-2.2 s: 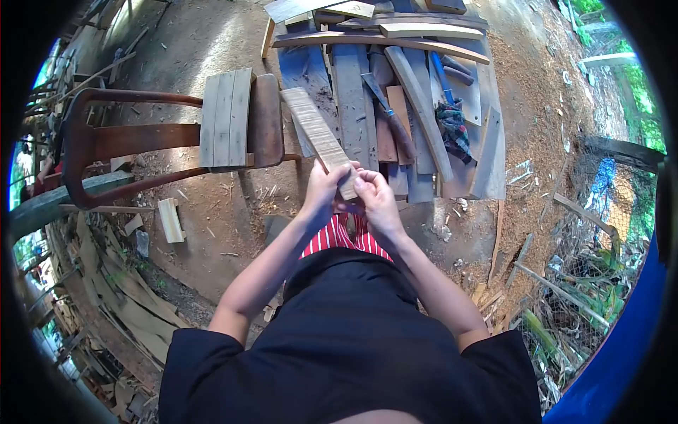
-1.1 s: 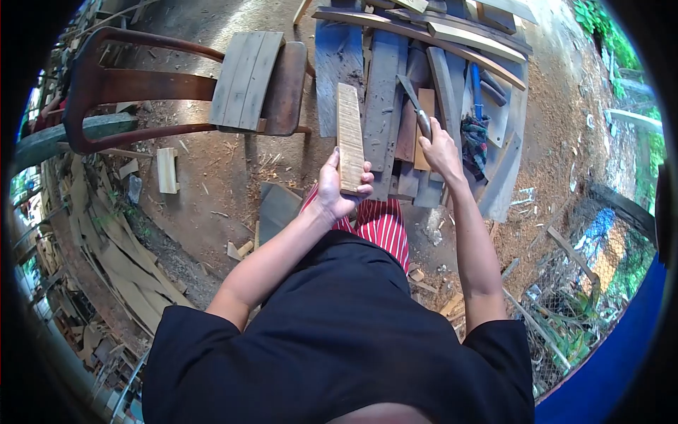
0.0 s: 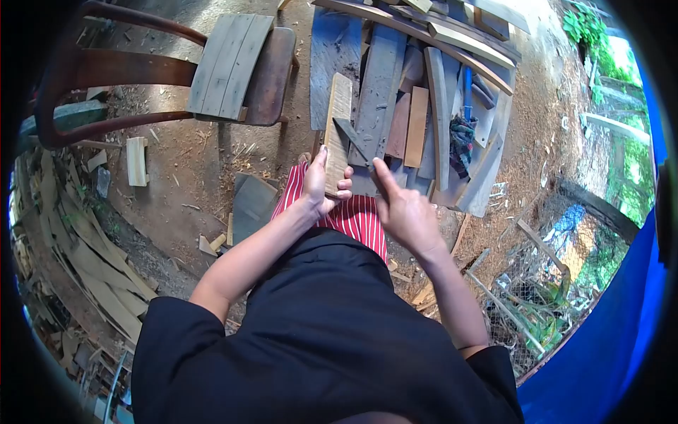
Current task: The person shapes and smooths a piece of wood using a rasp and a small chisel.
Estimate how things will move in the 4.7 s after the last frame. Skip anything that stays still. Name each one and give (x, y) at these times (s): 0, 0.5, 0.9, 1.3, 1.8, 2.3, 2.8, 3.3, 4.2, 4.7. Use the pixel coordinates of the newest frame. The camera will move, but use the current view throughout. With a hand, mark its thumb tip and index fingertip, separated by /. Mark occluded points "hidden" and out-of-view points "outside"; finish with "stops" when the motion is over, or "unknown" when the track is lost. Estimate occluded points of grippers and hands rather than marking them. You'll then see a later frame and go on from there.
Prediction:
wooden-handled chisel knife: (372, 170) (370, 175) (370, 181) (376, 175) (374, 185) (385, 196) (373, 179) (377, 180) (372, 159) (368, 140)
left hand: (321, 146)/(344, 157) (327, 141)/(349, 152) (328, 141)/(353, 156) (328, 142)/(354, 156) (324, 141)/(351, 157) (330, 136)/(358, 150) (327, 137)/(355, 144) stops
right hand: (381, 199)/(379, 159) (376, 197)/(378, 170) (374, 205)/(378, 175) (383, 197)/(383, 171) (380, 211)/(382, 180) (390, 226)/(394, 194) (380, 207)/(383, 177) (383, 196)/(384, 169) (381, 179)/(381, 153) (374, 158)/(374, 136)

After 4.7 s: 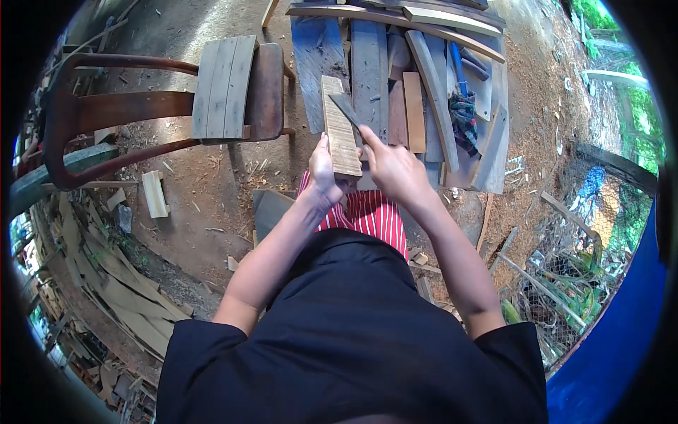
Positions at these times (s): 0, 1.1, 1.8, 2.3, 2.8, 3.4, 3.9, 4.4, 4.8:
wooden-handled chisel knife: (361, 131) (366, 142) (363, 140) (356, 139) (349, 137) (348, 120) (336, 95) (349, 122) (349, 115)
right hand: (369, 147)/(367, 126) (375, 159)/(370, 137) (375, 163)/(370, 141) (371, 164)/(363, 142) (363, 155)/(355, 135) (359, 136)/(355, 120) (344, 103)/(341, 92) (360, 139)/(356, 123) (361, 128)/(356, 117)

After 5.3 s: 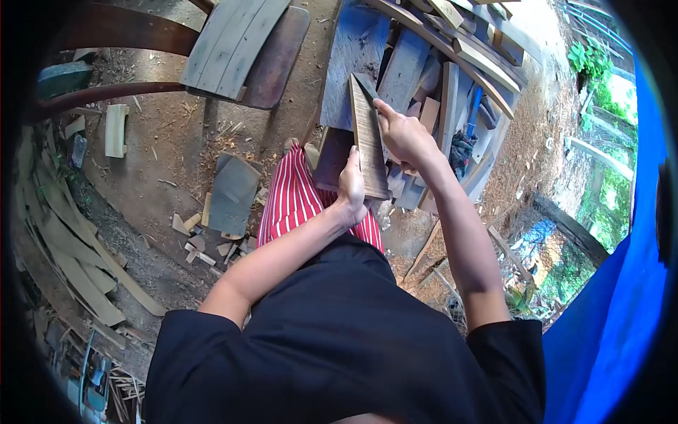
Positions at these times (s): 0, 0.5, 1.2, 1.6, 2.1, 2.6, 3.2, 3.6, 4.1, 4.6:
wooden-handled chisel knife: (376, 102) (387, 141) (392, 128) (388, 136) (387, 116) (384, 123) (385, 132) (384, 122) (384, 114) (380, 108)
right hand: (385, 119)/(382, 105) (395, 163)/(393, 141) (399, 144)/(394, 125) (392, 158)/(389, 136) (393, 135)/(390, 115) (391, 141)/(386, 123) (391, 150)/(389, 128) (387, 139)/(384, 122) (391, 128)/(387, 111) (387, 123)/(382, 107)

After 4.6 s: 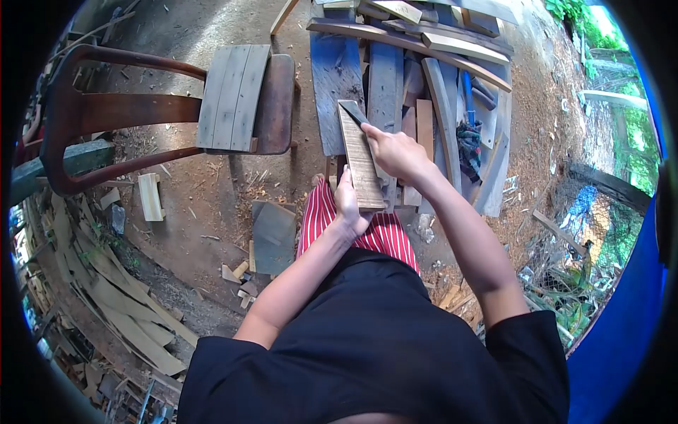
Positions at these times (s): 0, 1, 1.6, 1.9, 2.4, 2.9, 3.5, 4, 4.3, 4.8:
wooden-handled chisel knife: (364, 125) (381, 160) (377, 139) (374, 130) (383, 143) (372, 125) (380, 145) (373, 134) (371, 131) (377, 140)
right hand: (374, 137)/(368, 123) (388, 175)/(380, 156) (389, 155)/(381, 136) (382, 146)/(377, 132) (395, 159)/(386, 139) (380, 139)/(374, 122) (394, 163)/(385, 145) (381, 151)/(375, 135) stops

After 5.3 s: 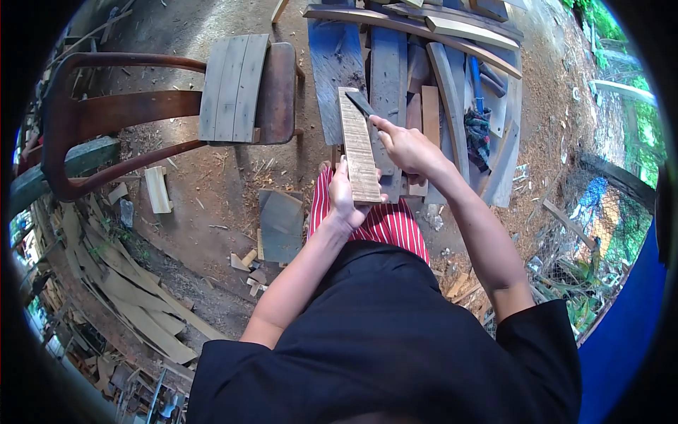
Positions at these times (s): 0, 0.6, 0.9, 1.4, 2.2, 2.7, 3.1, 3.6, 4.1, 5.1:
light rough-sawn wooden slat: (358, 145) (360, 146) (363, 147) (359, 146) (348, 154) (381, 178) (389, 191) (358, 140) (352, 116) (390, 152)
wooden-handled chisel knife: (372, 117) (373, 121) (374, 126) (371, 120) (430, 115) (434, 129) stops
rasp with cloth-wrapped handle: (478, 116) (478, 116) (478, 116) (478, 116) (478, 116) (478, 116) (478, 116) (478, 116) (478, 116) (430, 151)
left hand: (343, 159)/(368, 158) (347, 157)/(373, 158) (350, 157)/(373, 156) (346, 157)/(370, 157) (324, 167)/(356, 172) (340, 215)/(353, 190) (361, 212)/(371, 200) (353, 164)/(356, 157) (354, 140)/(359, 144) (383, 202)/(375, 165)
right hand: (385, 134)/(377, 124) (382, 137)/(377, 120) (381, 145)/(376, 130) (376, 133)/(369, 116) (430, 126)/(436, 108) (457, 135)/(462, 108) (443, 122)/(428, 116) (426, 151)/(436, 132) (451, 148)/(458, 135) (437, 162)/(443, 132)

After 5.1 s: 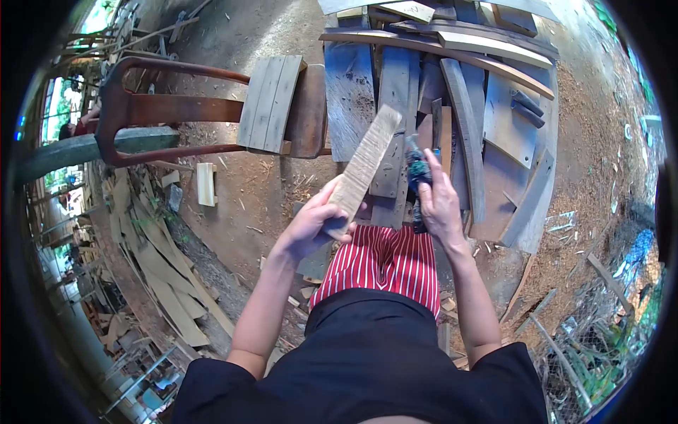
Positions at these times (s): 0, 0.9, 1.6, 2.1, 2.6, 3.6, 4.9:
light rough-sawn wooden slat: (363, 165) (353, 157) (367, 149) (367, 144) (365, 150) (359, 144) (366, 144)
rasp with cloth-wrapped handle: (418, 170) (377, 159) (389, 156) (385, 177) (393, 152) (390, 149) (377, 181)
left hand: (344, 213)/(352, 178) (329, 163)/(343, 157) (342, 151)/(353, 143) (341, 146)/(354, 142) (338, 154)/(347, 145) (332, 142)/(344, 142) (336, 135)/(351, 139)
right hand: (425, 182)/(432, 148) (384, 169)/(384, 144) (397, 168)/(395, 147) (396, 191)/(394, 167) (398, 165)/(398, 146) (398, 161)/(398, 142) (385, 201)/(389, 171)

